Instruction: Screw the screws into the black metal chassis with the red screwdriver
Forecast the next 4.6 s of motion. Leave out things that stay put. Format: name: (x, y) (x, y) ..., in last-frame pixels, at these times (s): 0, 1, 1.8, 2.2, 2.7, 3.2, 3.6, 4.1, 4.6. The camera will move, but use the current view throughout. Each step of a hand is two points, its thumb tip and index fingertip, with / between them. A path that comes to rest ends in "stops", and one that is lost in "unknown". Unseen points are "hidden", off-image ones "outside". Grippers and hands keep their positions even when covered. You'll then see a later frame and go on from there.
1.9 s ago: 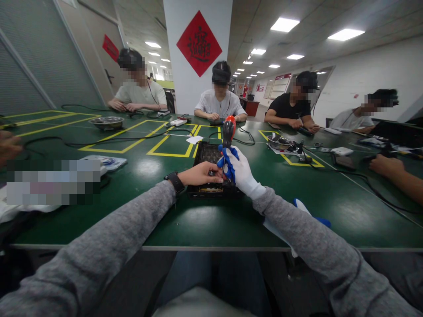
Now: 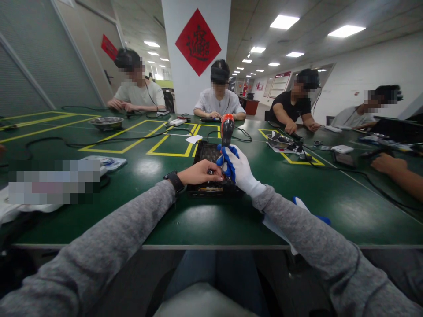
red and black screwdriver: (226, 142) (227, 142) (228, 142) (226, 142) (229, 142) (190, 122) (184, 151) (190, 154) (192, 158)
black metal chassis: (214, 170) (214, 170) (214, 170) (214, 170) (214, 170) (214, 170) (214, 171) (250, 155) (291, 169)
small circuit board with connectors: (211, 188) (211, 188) (211, 188) (211, 188) (211, 188) (211, 188) (211, 188) (253, 175) (308, 189)
left hand: (223, 182)/(222, 182) (223, 181)/(222, 181) (223, 181)/(222, 181) (223, 182)/(222, 182) (224, 176)/(223, 179) (191, 140)/(192, 154) (184, 158)/(180, 164) (190, 163)/(183, 168) (197, 167)/(188, 172)
right hand: (227, 148)/(222, 150) (227, 148)/(223, 152) (228, 147)/(224, 151) (228, 148)/(223, 151) (230, 146)/(225, 149) (237, 145)/(235, 147) (230, 157)/(239, 158) (262, 149)/(263, 151) (301, 163)/(301, 164)

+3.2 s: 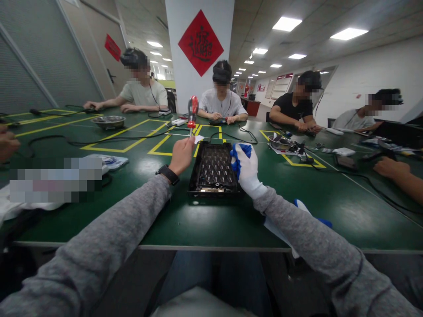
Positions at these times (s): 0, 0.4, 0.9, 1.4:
red and black screwdriver: (192, 122) (185, 151) (191, 154) (193, 157)
black metal chassis: (215, 171) (216, 171) (251, 156) (292, 170)
small circuit board with connectors: (212, 189) (212, 189) (255, 175) (309, 191)
left hand: (193, 140)/(193, 154) (185, 158)/(181, 164) (191, 163)/(184, 167) (198, 166)/(189, 171)
right hand: (239, 145)/(237, 148) (231, 157)/(240, 159) (263, 149)/(265, 152) (302, 164)/(303, 165)

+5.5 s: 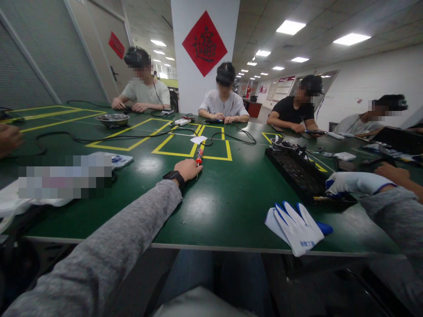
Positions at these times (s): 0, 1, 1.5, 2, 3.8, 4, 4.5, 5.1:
red and black screwdriver: (199, 158) (199, 158) (199, 158) (198, 157) hidden (251, 162) (249, 168) hidden
black metal chassis: (303, 176) (303, 176) (291, 174) (277, 172) (224, 170) stops
small circuit board with connectors: (325, 197) (316, 186) (304, 184) (290, 181) (232, 179) stops
left hand: (204, 166)/(195, 171) (204, 166)/(195, 171) (203, 164)/(195, 171) (200, 164)/(195, 169) (211, 152)/(211, 149) (208, 158)/(206, 149) stops

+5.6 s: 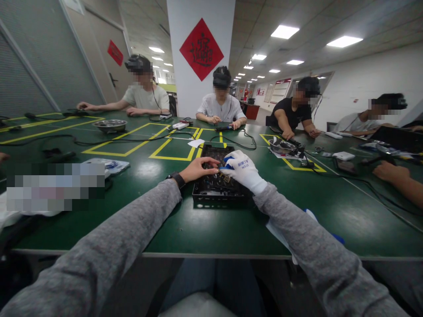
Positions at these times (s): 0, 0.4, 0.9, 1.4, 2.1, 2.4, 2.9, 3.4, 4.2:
small circuit board with connectors: (224, 175) (223, 173) (220, 171) (222, 172) (221, 171) (221, 170) (216, 181) (213, 191) (213, 192)
left hand: (218, 173)/(220, 165) (217, 173)/(218, 167) (216, 173)/(217, 166) (217, 173)/(218, 167) (216, 172)/(217, 166) (217, 173)/(217, 166) (203, 156)/(206, 152) (201, 165)/(204, 157) (201, 163)/(204, 157)
right hand: (221, 172)/(227, 169) (228, 160)/(225, 162) (223, 171)/(219, 160) (226, 170)/(220, 166) (226, 172)/(220, 161) (226, 171)/(222, 159) (220, 175)/(218, 176) (217, 190)/(215, 187) (217, 191)/(216, 191)

